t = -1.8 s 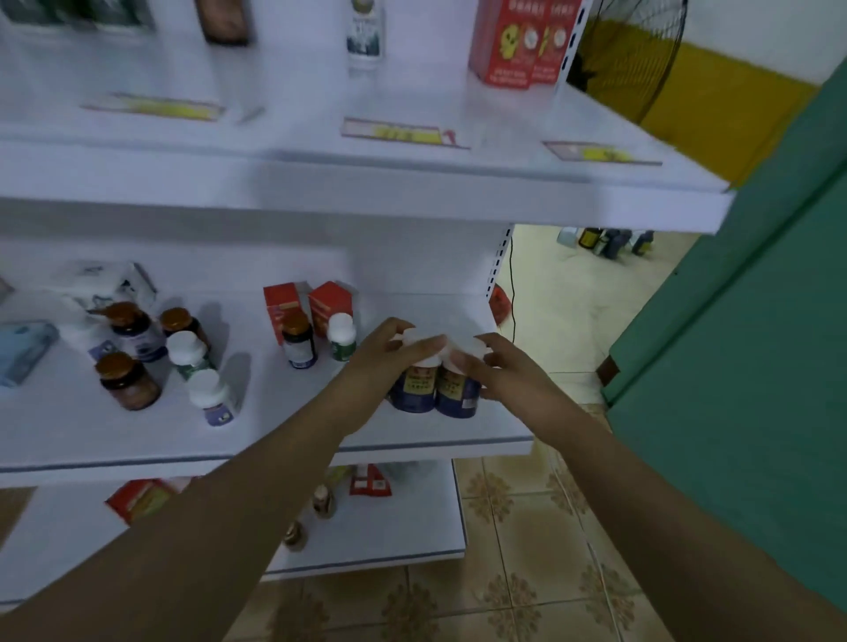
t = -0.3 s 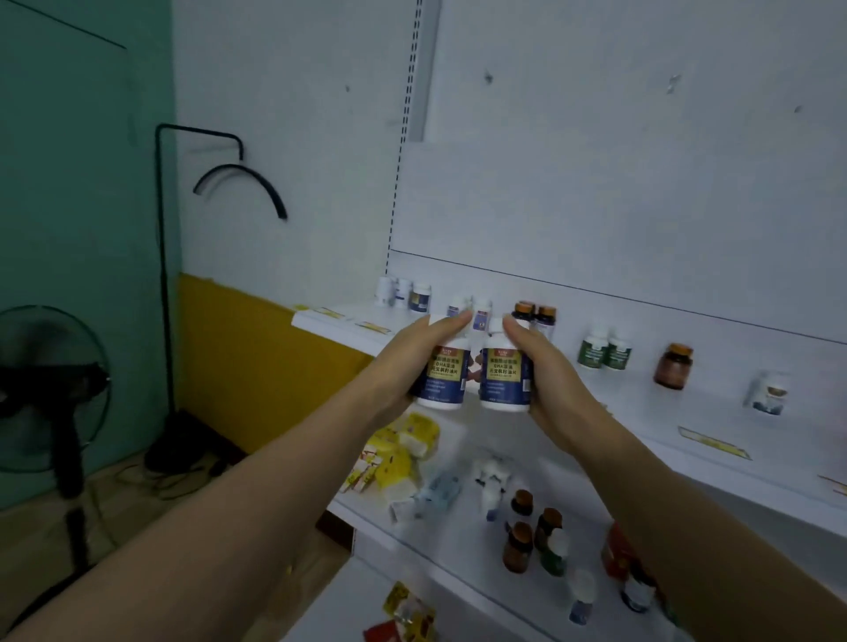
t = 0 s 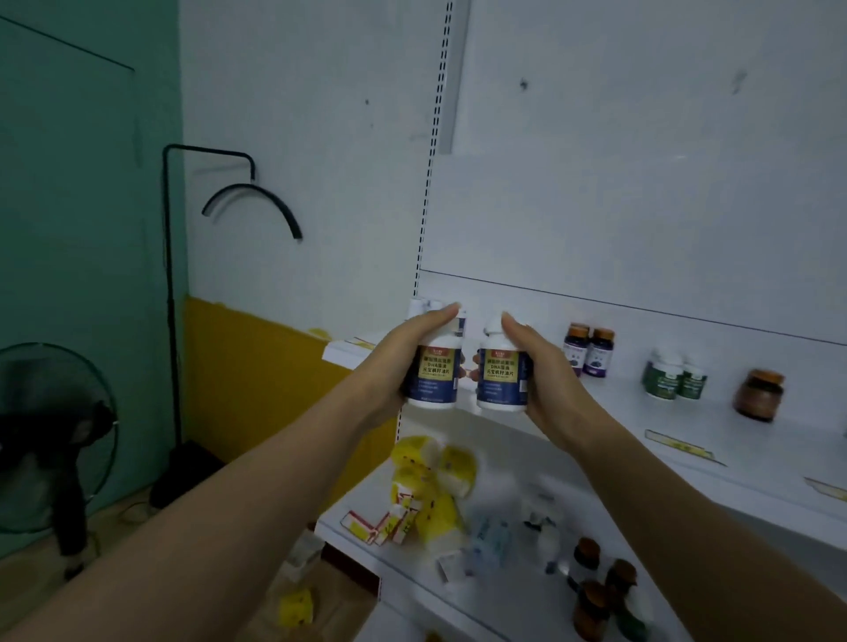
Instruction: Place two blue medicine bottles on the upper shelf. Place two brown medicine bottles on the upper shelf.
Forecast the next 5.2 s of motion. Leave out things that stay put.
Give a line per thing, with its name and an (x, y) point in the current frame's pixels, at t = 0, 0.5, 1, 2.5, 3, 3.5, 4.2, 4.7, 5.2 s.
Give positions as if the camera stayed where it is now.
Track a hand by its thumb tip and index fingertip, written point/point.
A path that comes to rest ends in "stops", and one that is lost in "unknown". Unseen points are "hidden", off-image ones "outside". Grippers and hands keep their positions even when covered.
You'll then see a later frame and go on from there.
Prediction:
blue-label medicine bottle: (434, 368) (415, 327) (440, 320) (458, 325) (457, 323) stops
blue-label medicine bottle: (500, 371) (462, 323) (473, 314) (480, 330) stops
left hand: (462, 313)/(473, 336) (428, 287)/(434, 302) (453, 320)/(452, 312) (457, 336)/(457, 328) (458, 341)/(456, 331) (437, 333)/(434, 327) (419, 426)/(427, 419) (502, 544)/(508, 534) (582, 590)/(574, 576)
right hand: (499, 318)/(481, 328) (443, 288)/(445, 297) (447, 310)/(464, 302) (478, 322)/(481, 309) (473, 320)/(475, 304) (466, 326)/(471, 321) (437, 420)/(458, 426) (567, 560)/(585, 553) (647, 602)/(650, 585)

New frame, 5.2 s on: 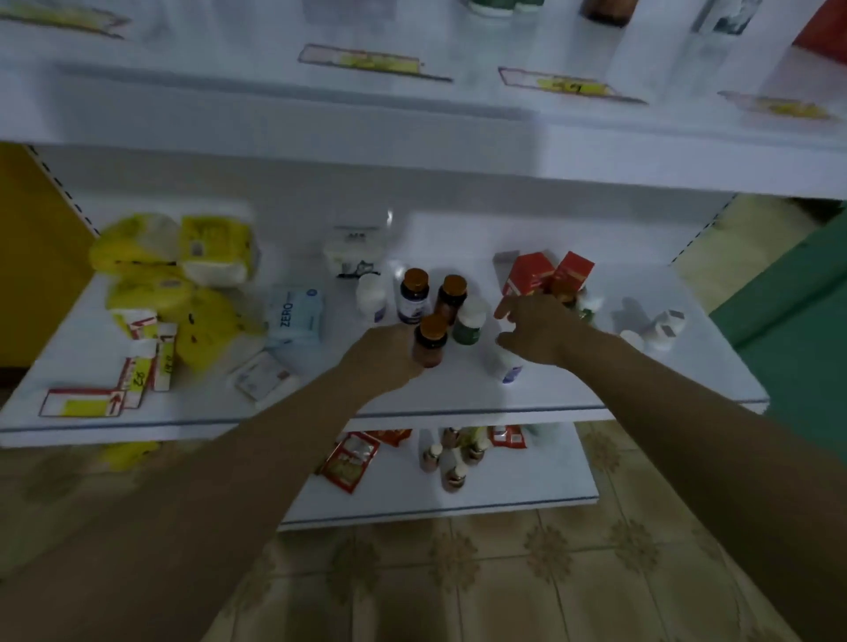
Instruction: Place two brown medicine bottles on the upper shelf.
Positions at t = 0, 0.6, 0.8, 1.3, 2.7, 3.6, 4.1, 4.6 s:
brown medicine bottle: (429, 342) (434, 334) (431, 332) (403, 308) outside outside outside outside
brown medicine bottle: (450, 299) (448, 299) (447, 300) (457, 289) outside (713, 13) outside outside
left hand: (426, 357)/(412, 338) (444, 347)/(430, 327) (443, 347)/(432, 327) (414, 275)/(418, 277) unknown
right hand: (497, 332)/(494, 307) (446, 298)/(450, 277) (448, 291)/(450, 276) (455, 253)/(468, 268) unknown

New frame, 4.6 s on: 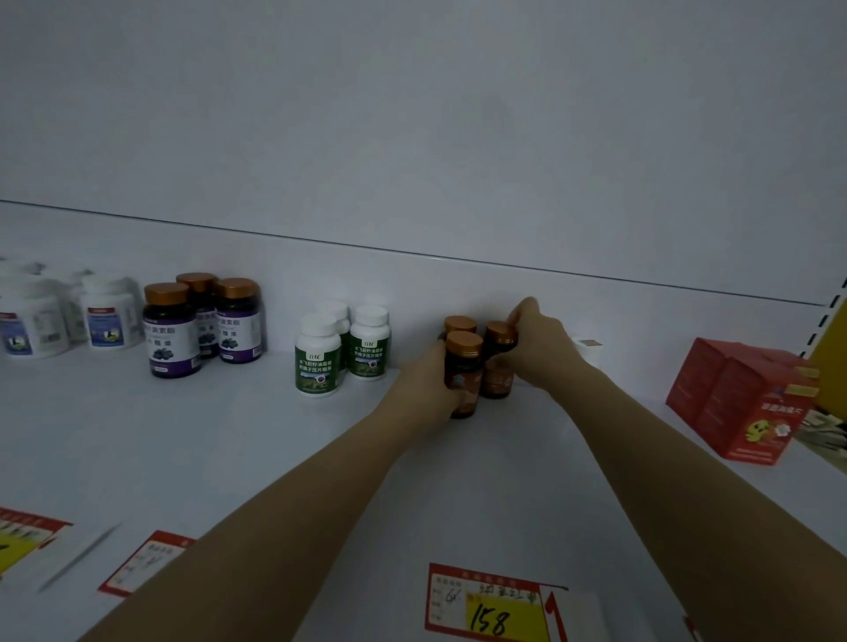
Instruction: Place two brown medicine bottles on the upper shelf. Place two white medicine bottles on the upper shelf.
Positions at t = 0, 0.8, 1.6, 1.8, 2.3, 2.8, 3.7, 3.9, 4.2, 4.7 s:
left hand: (473, 384)/(465, 345) (483, 408)/(433, 355) outside outside outside outside outside outside outside outside
right hand: (493, 357)/(511, 321) (494, 373)/(531, 329) outside/(563, 630) outside outside outside outside outside outside unknown

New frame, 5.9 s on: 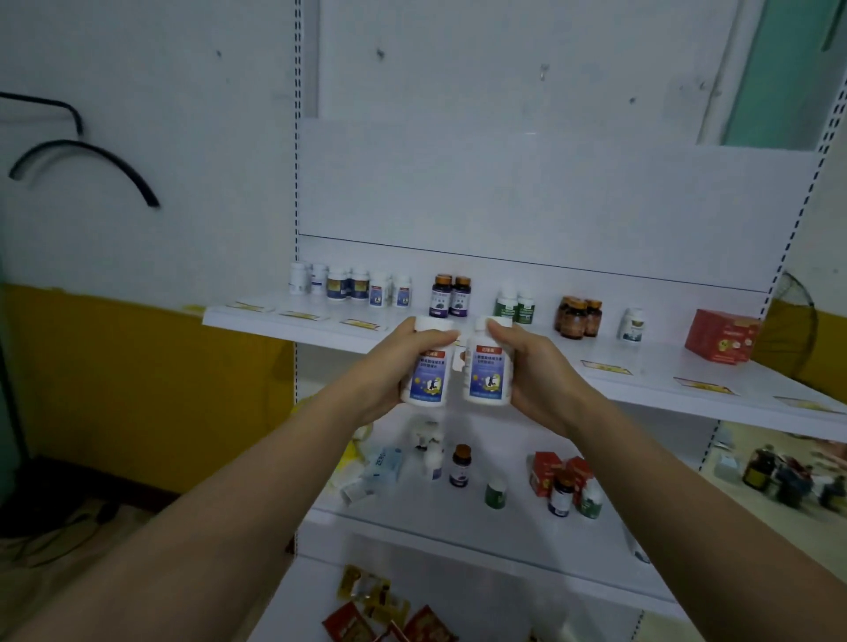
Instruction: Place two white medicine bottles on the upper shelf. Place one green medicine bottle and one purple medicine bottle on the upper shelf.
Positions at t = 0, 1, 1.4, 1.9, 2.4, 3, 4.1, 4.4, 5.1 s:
white medicine bottle: (429, 363) (365, 271) (364, 278) (363, 291) (373, 293) stops
white medicine bottle: (488, 361) (391, 273) (383, 288) (386, 298) (396, 295) stops
left hand: (456, 333)/(451, 327) (372, 284)/(362, 257) (371, 287)/(367, 268) (368, 303)/(370, 286) (376, 305)/(376, 294) (377, 304)/(377, 294) (365, 311)/(362, 303) (358, 313)/(357, 304) (443, 392)/(435, 379)
right hand: (482, 327)/(465, 325) (380, 273)/(380, 261) (371, 287)/(380, 277) (377, 302)/(391, 289) (390, 298)/(404, 289) (394, 296)/(403, 289) (390, 301)/(401, 292) (393, 307)/(405, 297) (464, 368)/(467, 361)

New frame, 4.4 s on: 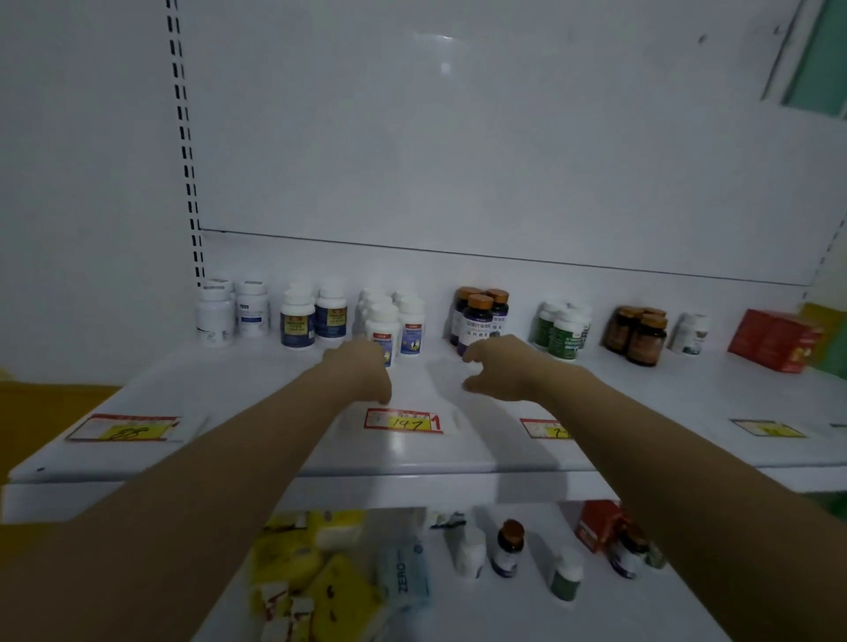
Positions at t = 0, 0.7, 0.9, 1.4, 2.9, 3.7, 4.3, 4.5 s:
green-label medicine bottle: (566, 576) (566, 576) (566, 576) (566, 576) (632, 634) outside outside outside
purple medicine bottle with orange cap: (629, 551) (629, 551) (629, 551) (629, 551) (654, 620) outside outside outside
left hand: (389, 395)/(371, 371) (712, 610)/(653, 562) outside/(677, 593) (641, 593)/(612, 566) (648, 620)/(616, 605) outside outside outside
right hand: (460, 379)/(461, 351) (761, 560)/(716, 519) (806, 607)/(763, 565) (722, 573)/(705, 565) (666, 606)/(649, 575) outside outside outside

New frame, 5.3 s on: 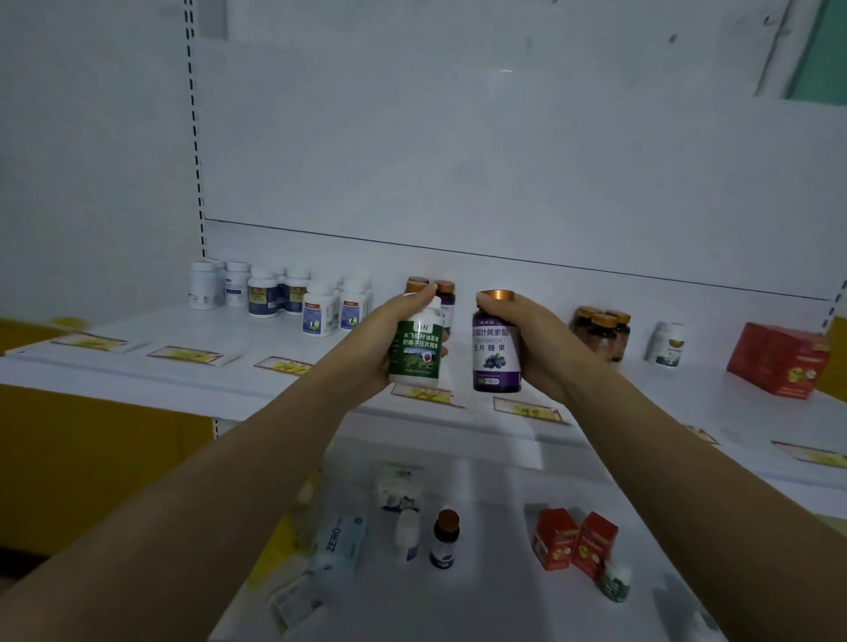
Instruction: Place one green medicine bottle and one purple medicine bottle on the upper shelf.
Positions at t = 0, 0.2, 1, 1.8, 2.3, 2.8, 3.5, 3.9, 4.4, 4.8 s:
green-label medicine bottle: (417, 343) (417, 308) (394, 303) (401, 306) (471, 320) (546, 340) (551, 314) (554, 325) (543, 330) (543, 330)
purple medicine bottle with orange cap: (496, 343) (470, 327) (442, 316) stops
left hand: (437, 292)/(447, 307) (435, 264)/(442, 277) (412, 272)/(413, 283) (426, 285)/(424, 288) (496, 318)/(485, 303) (560, 341)/(545, 326) (540, 323)/(527, 308) (540, 342)/(532, 324) (563, 367)/(546, 360) (666, 448)/(629, 428)
right hand: (476, 301)/(474, 303) (460, 297)/(458, 290) (434, 299)/(449, 287) (453, 299)/(461, 285) (523, 339)/(529, 330) (580, 361)/(581, 351) (589, 366)/(577, 351) (605, 371)/(602, 368) (641, 392)/(629, 370) (735, 525)/(719, 489)

